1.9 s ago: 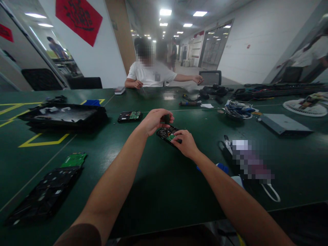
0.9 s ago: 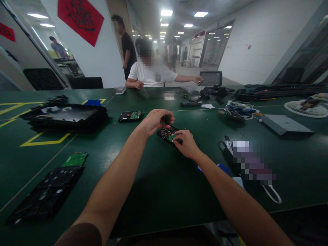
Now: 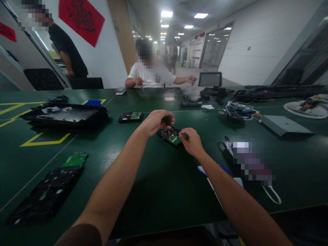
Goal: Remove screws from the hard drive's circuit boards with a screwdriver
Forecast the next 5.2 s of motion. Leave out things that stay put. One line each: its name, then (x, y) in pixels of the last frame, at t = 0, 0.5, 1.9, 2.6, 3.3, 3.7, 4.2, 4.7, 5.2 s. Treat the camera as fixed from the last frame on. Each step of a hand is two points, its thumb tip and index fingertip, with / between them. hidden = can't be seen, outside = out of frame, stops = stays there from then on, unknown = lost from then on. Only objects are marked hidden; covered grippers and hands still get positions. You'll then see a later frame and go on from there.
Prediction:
black and yellow screwdriver: (168, 121) (171, 123) (172, 123) (176, 126) (175, 126) (171, 124) (169, 123) (167, 123) (165, 123)
left hand: (171, 114)/(173, 116) (174, 115)/(176, 118) (176, 114)/(178, 118) (181, 117)/(183, 123) (179, 117)/(180, 121) (175, 116)/(177, 119) (173, 116)/(175, 119) (170, 114)/(172, 118) (169, 115)/(172, 118)
right hand: (181, 135)/(179, 134) (181, 137)/(180, 132) (179, 138)/(179, 134) (174, 149)/(179, 134) (173, 148)/(178, 134) (170, 146)/(179, 136) (174, 144)/(177, 137) (178, 143)/(177, 137) (179, 144)/(178, 138)

